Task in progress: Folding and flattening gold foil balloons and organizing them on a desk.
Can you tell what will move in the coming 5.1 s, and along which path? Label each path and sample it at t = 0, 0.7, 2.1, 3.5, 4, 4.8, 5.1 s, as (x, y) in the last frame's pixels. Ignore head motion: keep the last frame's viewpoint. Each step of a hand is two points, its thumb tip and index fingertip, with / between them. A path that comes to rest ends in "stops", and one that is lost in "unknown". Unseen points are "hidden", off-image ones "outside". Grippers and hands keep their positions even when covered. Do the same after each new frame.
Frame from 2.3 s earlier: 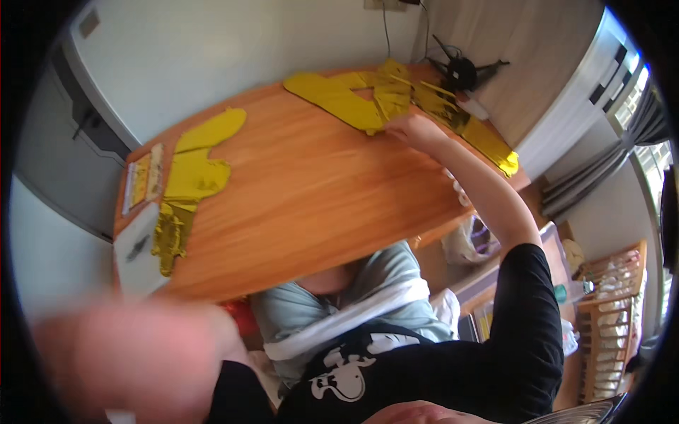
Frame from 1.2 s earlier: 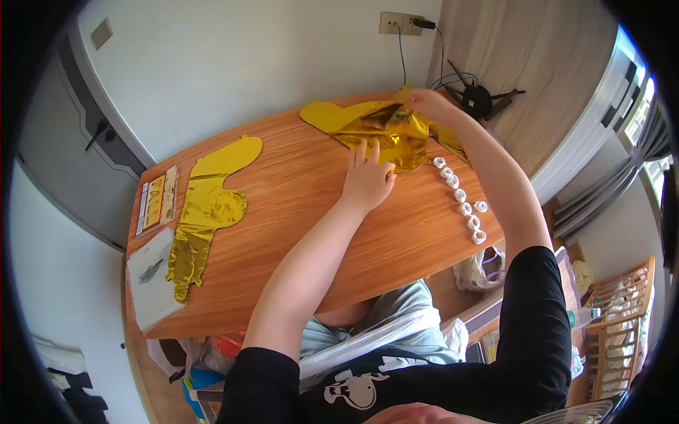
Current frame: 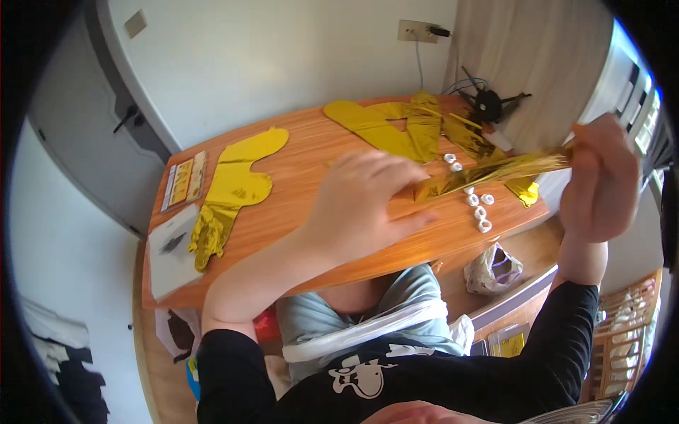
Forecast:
gold foil letter A balloon: (493, 172) (314, 228) (334, 168) stops
gold foil letter F balloon: (233, 185) (233, 185) (253, 173) (334, 210) (341, 206) stops
gold foil letter T balloon: (472, 140) (472, 140) (472, 140) (472, 140) (472, 140) (472, 140) (520, 158)
left hand: (419, 197)/(424, 172) (280, 227)/(266, 200) (227, 245)/(214, 239) (273, 268)/(263, 241) (272, 271)/(262, 242) (313, 226)/(321, 211) (459, 186)/(466, 180)
right hand: (563, 138)/(576, 124) (329, 175)/(335, 166) (299, 107)/(296, 112) (352, 269)/(336, 249) (342, 257)/(332, 227) (525, 194)/(526, 190) (524, 188)/(525, 189)

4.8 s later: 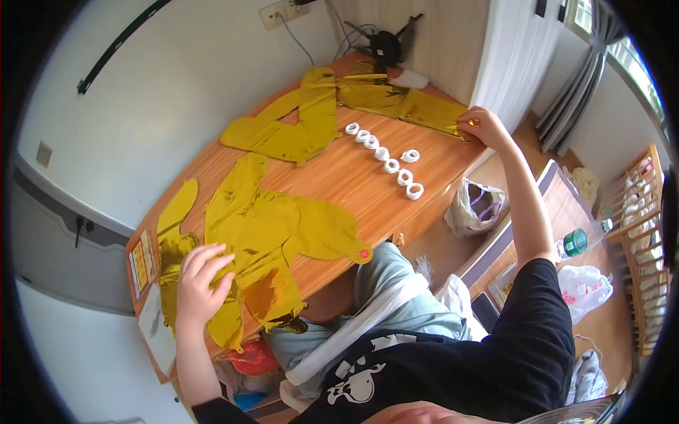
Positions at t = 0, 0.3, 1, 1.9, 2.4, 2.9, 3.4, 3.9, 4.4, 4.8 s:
gold foil letter T balloon: (398, 103) (396, 100) (404, 97) (399, 97) (394, 96) (394, 97) (395, 98) (404, 85) (384, 0) (411, 19)
left hand: (229, 275)/(227, 258) (354, 164)/(360, 153) (447, 128)/(443, 120) (443, 119)/(439, 110) (443, 125)/(439, 122) (440, 123)/(435, 116) (446, 131)/(440, 122) (435, 136)/(418, 118) (440, 135)/(422, 114) (311, 56)/(369, 50)
right hand: (462, 124)/(461, 120) (457, 118)/(460, 118) (453, 119)/(455, 120) (452, 115)/(454, 116) (455, 110)/(454, 113) (457, 118)/(453, 115) (455, 107)/(455, 110) (423, 53)/(427, 53) outside (447, 112)/(425, 84)

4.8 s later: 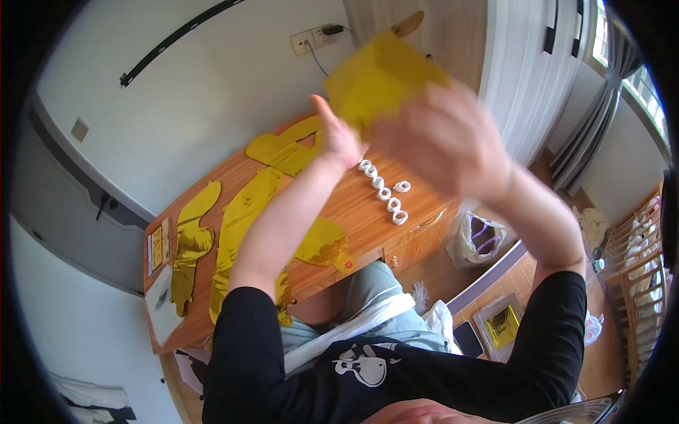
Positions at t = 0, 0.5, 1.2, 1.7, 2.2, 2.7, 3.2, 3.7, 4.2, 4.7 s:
gold foil letter T balloon: (382, 79) (283, 260) (245, 248) (279, 235) (269, 240) stops
left hand: (321, 95)/(373, 90) (262, 270)/(272, 259) (206, 260)/(208, 243) (238, 222)/(220, 200) (259, 240)/(241, 212) (254, 244)/(239, 214) (251, 246)/(236, 216) (248, 244)/(233, 214) (242, 255)/(226, 223) (238, 253)/(219, 216)
right hand: (403, 155)/(381, 136) (362, 368)/(334, 354) (274, 199)/(272, 187) (272, 176)/(282, 168) (299, 224)/(296, 218) stops

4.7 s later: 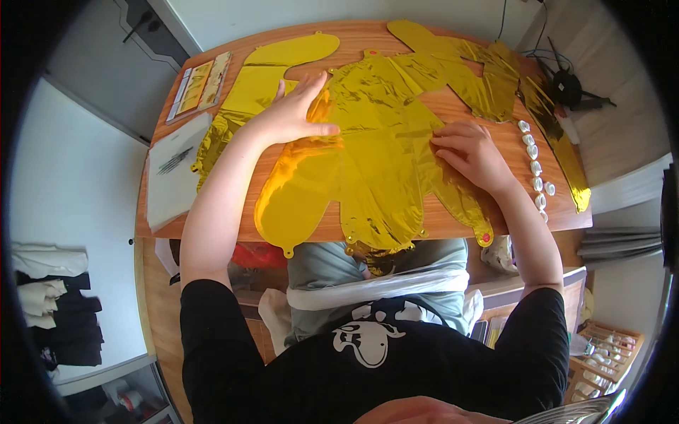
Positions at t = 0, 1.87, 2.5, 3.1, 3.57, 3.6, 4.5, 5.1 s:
gold foil letter T balloon: (379, 143) (379, 143) (379, 143) (379, 143) (397, 142) (395, 142) (385, 145) (385, 147)
left hand: (338, 139)/(324, 78) (356, 152)/(351, 97) unknown
right hand: (444, 154)/(440, 142) (443, 155)/(438, 144) (446, 155)/(439, 143) (451, 149)/(443, 140) (426, 59)/(438, 63) (423, 59)/(436, 63) (380, 55)/(391, 40) (399, 80)/(390, 60)

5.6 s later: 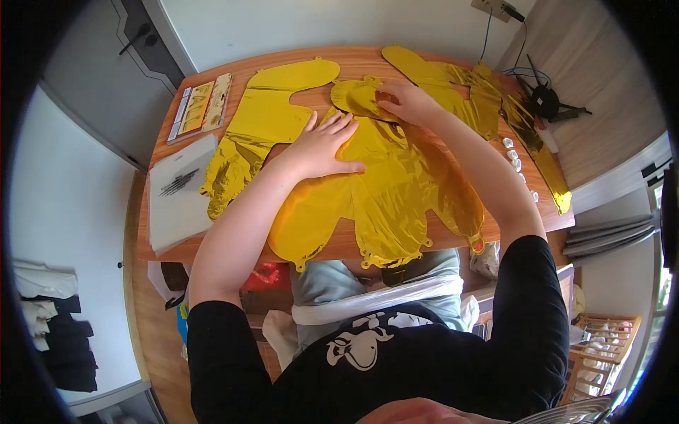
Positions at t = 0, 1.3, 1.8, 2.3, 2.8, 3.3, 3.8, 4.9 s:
gold foil letter A balloon: (324, 199) (324, 199) (324, 199) (376, 180) (347, 188) (338, 191) stops
right hand: (383, 103)/(380, 91) (368, 105)/(375, 81) (468, 189)/(485, 172) (465, 197)/(458, 182) (414, 179)/(398, 168) (402, 155)/(398, 129) (397, 155)/(392, 126) (377, 159)/(391, 120)

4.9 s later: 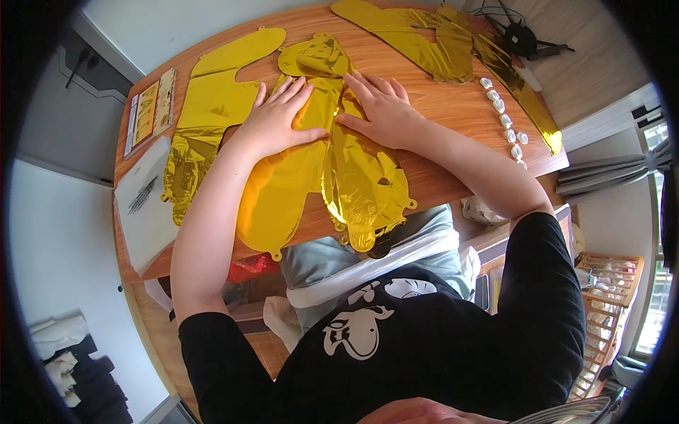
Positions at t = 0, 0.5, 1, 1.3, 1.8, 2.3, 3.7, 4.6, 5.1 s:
gold foil letter T balloon: (355, 154) (355, 154) (351, 140) (347, 141) (347, 142) (344, 144) (381, 162) (381, 162) (367, 160)
left hand: (323, 135)/(307, 83) (312, 114)/(297, 71) (337, 65)/(334, 51) (335, 65)/(332, 53) (344, 68)/(331, 54) (343, 68)/(331, 54) (381, 130)/(379, 120) (340, 193)/(352, 172) (316, 198)/(327, 179)

